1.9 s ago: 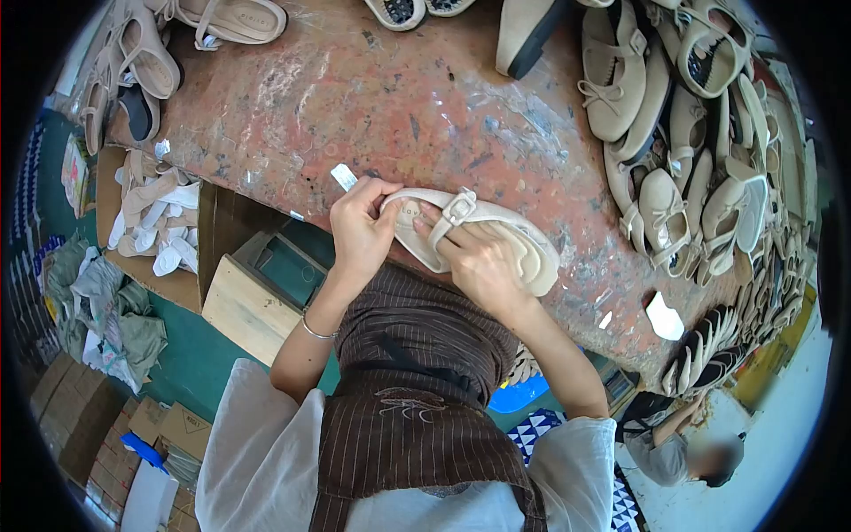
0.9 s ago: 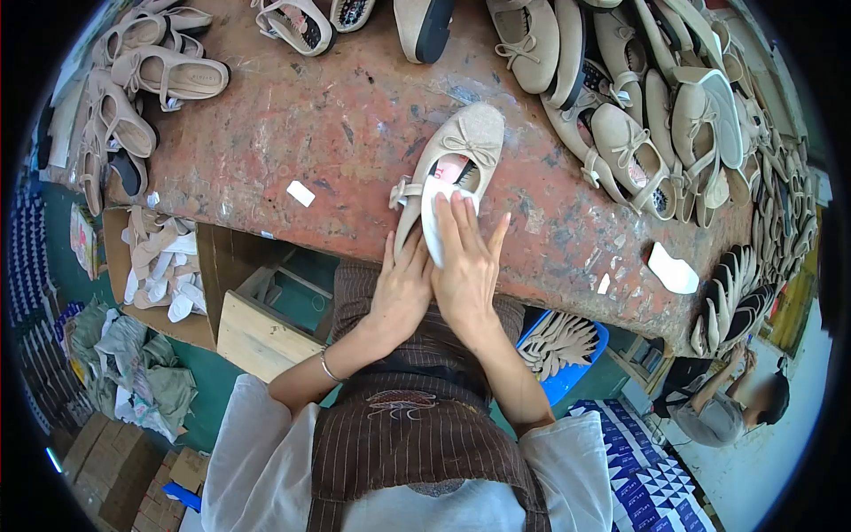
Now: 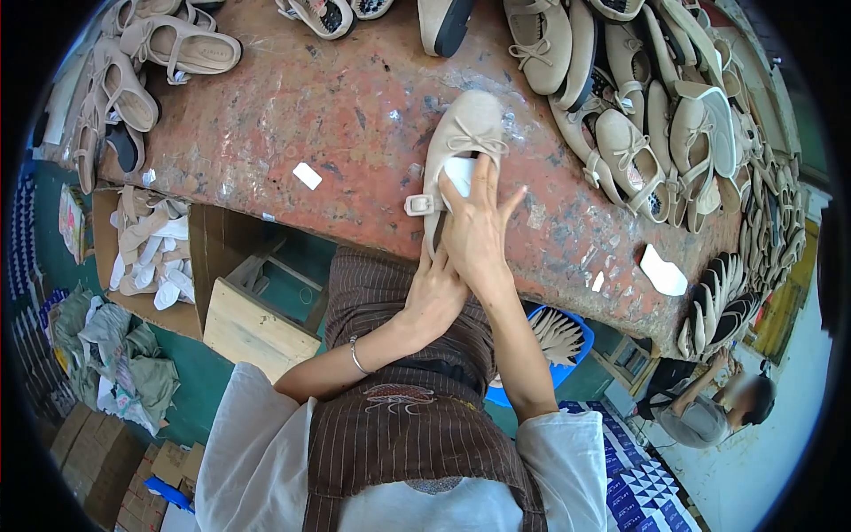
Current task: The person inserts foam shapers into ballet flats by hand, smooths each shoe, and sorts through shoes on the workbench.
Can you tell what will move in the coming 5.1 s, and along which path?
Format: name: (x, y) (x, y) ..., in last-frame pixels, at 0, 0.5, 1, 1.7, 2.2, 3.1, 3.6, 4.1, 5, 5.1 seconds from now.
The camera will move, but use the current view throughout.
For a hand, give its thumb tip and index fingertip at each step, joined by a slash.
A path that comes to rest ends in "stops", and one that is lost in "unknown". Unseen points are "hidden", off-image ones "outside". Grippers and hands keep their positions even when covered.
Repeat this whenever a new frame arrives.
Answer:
beige ballet flat with bow: (460, 170) (461, 166) (469, 164) (470, 151) hidden hidden hidden hidden hidden hidden
beige foam insole with white underside: (457, 178) (469, 166) (481, 153) hidden hidden hidden hidden hidden hidden hidden
beige ballet flat with bow: (316, 13) (316, 13) (316, 13) (316, 13) (316, 13) (443, 207) (421, 200) (418, 202) (410, 198) (409, 200)
beige foam insole with white underside: (664, 271) (664, 271) (664, 271) (664, 271) (660, 271) (644, 280) (504, 232) (433, 202) (423, 196) (416, 201)
left hand: (464, 282)/(472, 250) (461, 275)/(462, 242) (464, 276)/(464, 247) (471, 250)/(472, 217) unknown
right hand: (465, 206)/(455, 174) (461, 175)/(469, 140) (460, 189)/(474, 150) (468, 170)/(468, 155) (654, 290)/(674, 263) (649, 277)/(656, 259) (486, 244)/(481, 217) (418, 213)/(410, 201) (417, 228)/(382, 214) (403, 226)/(367, 206)

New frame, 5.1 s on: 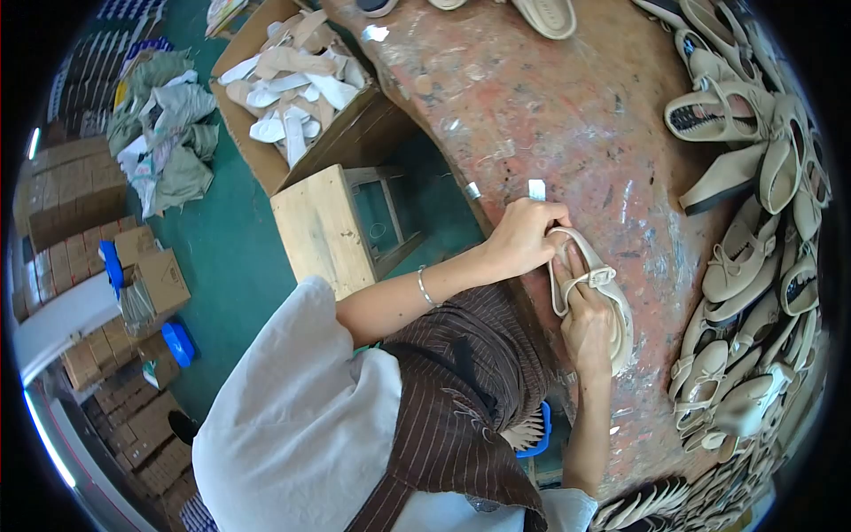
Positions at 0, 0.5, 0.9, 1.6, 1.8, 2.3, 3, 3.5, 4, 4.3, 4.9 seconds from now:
beige ballet flat with bow: (592, 295) (618, 296) (629, 289) (628, 292) (627, 291) (626, 286) (635, 277) hidden hidden hidden hidden
beige foam insole with white underside: (598, 303) (646, 318) (637, 344) (651, 327) (654, 322) (662, 311) hidden hidden hidden hidden hidden
beige ballet flat with bow: (781, 159) (781, 159) (781, 159) (781, 159) (781, 159) (781, 159) (781, 159) (781, 159) (770, 155) (615, 305) (587, 282)
beige foam insole with white underside: (766, 396) (766, 396) (766, 396) (766, 396) (766, 396) (766, 396) (766, 396) (769, 390) (665, 354) (636, 361) (617, 334)
left hand: (562, 230)/(564, 224) (552, 295)/(546, 288) (556, 354)/(583, 329) (551, 349)/(571, 327) (552, 350)/(576, 328) (551, 348)/(569, 328) (567, 340)/(589, 321) outside (750, 141)/(755, 129) (602, 252)/(616, 248) (539, 243)/(534, 214)
right hand: (568, 305)/(559, 267) (675, 332)/(687, 327) (588, 345)/(599, 336) (618, 299)/(634, 287) (608, 302)/(632, 295) (613, 294)/(636, 291) (618, 290)/(623, 284) (793, 392)/(789, 391) (670, 424)/(681, 414) (635, 378)/(669, 382) (620, 354)/(635, 334)

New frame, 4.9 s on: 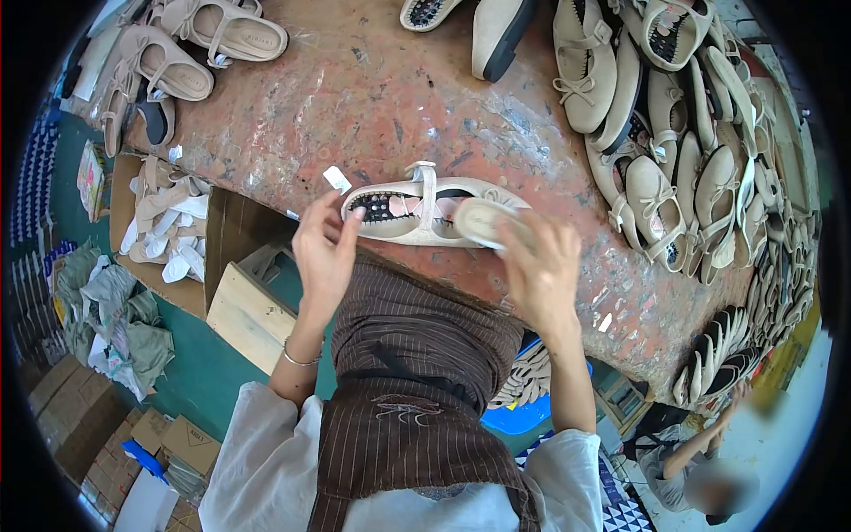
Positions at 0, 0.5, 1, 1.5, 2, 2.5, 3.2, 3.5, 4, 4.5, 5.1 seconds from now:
beige ballet flat with bow: (432, 213) (431, 204) (428, 206) (437, 207) (495, 200) (495, 192) (498, 194) (497, 194) (512, 185) hidden hidden
beige foam insole with white underside: (512, 235) (450, 213) (453, 219) (446, 210) (488, 232) hidden hidden hidden (490, 191) hidden hidden
beige ballet flat with bow: (501, 36) (501, 36) (501, 36) (501, 36) (501, 36) (501, 36) (501, 36) (501, 36) (501, 36) (501, 36) (490, 142)
beige foam insole with white underside: (751, 182) (751, 182) (751, 182) (751, 182) (751, 182) (751, 182) (751, 182) (751, 182) (751, 182) (750, 142) (715, 241)
beige foam insole with white underside: (737, 92) (737, 92) (737, 92) (737, 92) (737, 92) (737, 92) (737, 92) (737, 92) (737, 92) (737, 92) (752, 202)
left hand: (359, 216)/(341, 197) (383, 203)/(362, 166) (372, 178)/(366, 166) (363, 172)/(361, 174) (467, 310)/(476, 277) (464, 313)/(475, 281) (464, 308)/(471, 281) (467, 304)/(469, 280) (490, 266)/(494, 247) outside (453, 191)/(464, 189)
right hand: (510, 251)/(504, 222) (416, 211)/(409, 201) (410, 219)/(399, 201) (438, 233)/(429, 211) (499, 253)/(513, 235) (485, 213)/(494, 190) (480, 218)/(509, 183) (482, 216)/(503, 191) (530, 252)/(521, 220) (742, 162)/(744, 174) (707, 255)/(736, 232)

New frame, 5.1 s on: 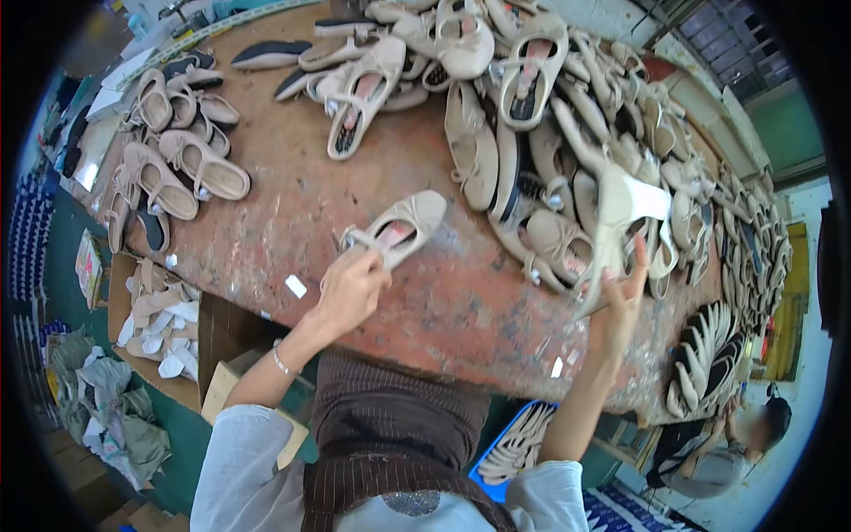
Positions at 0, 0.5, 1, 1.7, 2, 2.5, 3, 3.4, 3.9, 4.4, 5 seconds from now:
beige ballet flat with bow: (392, 239) (358, 299) (358, 299) (374, 277) (365, 271) (348, 265) (348, 271) (349, 274) (381, 269) (385, 266) (395, 271)
beige foam insole with white underside: (605, 253) (419, 360) (554, 348) (449, 304) (392, 280) (357, 266) (353, 268) (358, 277) (382, 288) (377, 282) hidden
beige foam insole with white underside: (641, 199) (435, 230) (356, 129) (357, 151) stops
left hand: (375, 283)/(382, 279) (414, 265)/(464, 282) (315, 179)/(306, 167) (355, 306)/(352, 263) (323, 288)/(300, 261) (325, 277)/(311, 259) (318, 271)/(316, 261) (313, 264)/(312, 264) (409, 363)/(402, 342) (408, 363)/(403, 329) (410, 363)/(402, 335)
right hand: (602, 268)/(634, 235) (441, 397)/(436, 372) (575, 365)/(566, 352) (450, 316)/(450, 273) (384, 299)/(376, 287) (352, 284)/(341, 277) (353, 293)/(334, 283) (373, 300)/(360, 285) (399, 295)/(403, 274) (396, 292)/(385, 270) (394, 304)/(393, 272)

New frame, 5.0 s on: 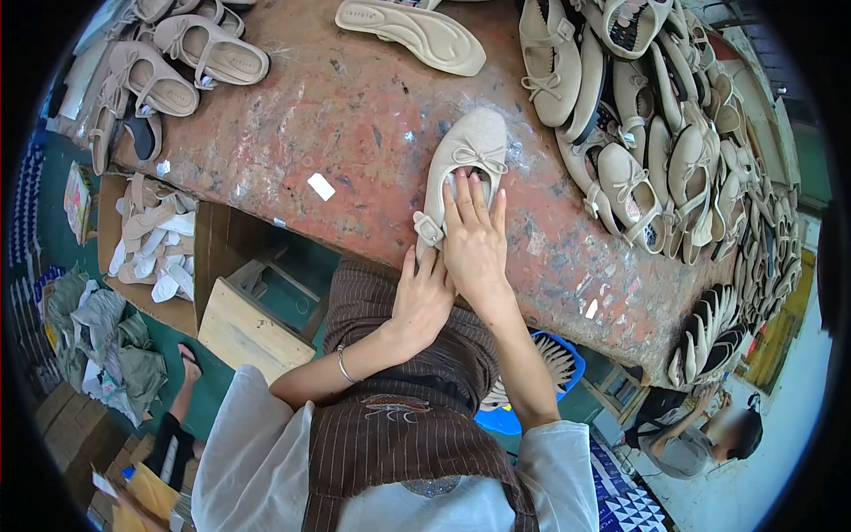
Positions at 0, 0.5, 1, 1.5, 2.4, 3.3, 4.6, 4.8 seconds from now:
beige foam insole with white underside: (411, 35) (411, 35) (411, 35) (411, 35) (405, 36) (524, 240) (442, 219) (437, 223)
beige ballet flat with bow: outside outside outside outside outside (438, 219) (414, 203) (418, 207)
left hand: (451, 286)/(446, 253) (452, 287)/(451, 255) (450, 285)/(449, 260) (449, 283)/(453, 241) (163, 8)/outside (412, 175)/(407, 147) (358, 172)/(359, 159) (356, 172)/(358, 164)
right hand: (446, 216)/(451, 178) (446, 206)/(458, 181) (454, 199)/(467, 164) (454, 186)/(459, 174) (406, 41)/outside (525, 261)/(531, 228) (402, 225)/(369, 194) (415, 229)/(389, 197)

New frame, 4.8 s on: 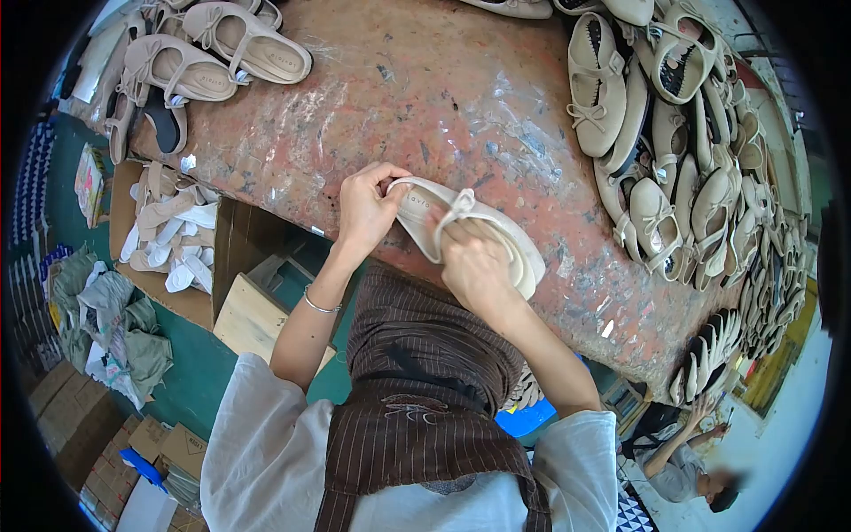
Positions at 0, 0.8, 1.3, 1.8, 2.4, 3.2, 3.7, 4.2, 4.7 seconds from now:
beige foam insole with white underside: (476, 242) (502, 224) (510, 203) (516, 183) hidden hidden hidden hidden hidden
beige ballet flat with bow: (465, 231) (508, 189) (507, 182) (503, 186) (495, 176) outside outside stops
beige ballet flat with bow: (682, 56) (682, 56) (682, 56) (682, 56) (682, 56) (682, 56) (689, 42) (654, 123) (476, 243)
beige foam insole with white underside: hidden hidden hidden hidden hidden (732, 263) (731, 235) (733, 316) (600, 309)
left hand: (401, 187)/(404, 179) (496, 261)/(505, 217) (479, 276)/(488, 239) (487, 283)/(490, 252) (480, 273)/(484, 243) outside (701, 70)/(700, 38) (640, 112)/(657, 111) (405, 226)/(401, 202)
right hand: (458, 250)/(435, 216) (502, 250)/(504, 235) (506, 205)/(516, 169) (495, 222)/(520, 186) (500, 183)/(504, 175) (737, 291)/(741, 279) (724, 234)/(721, 232) (741, 327)/(750, 283) (610, 311)/(605, 280)

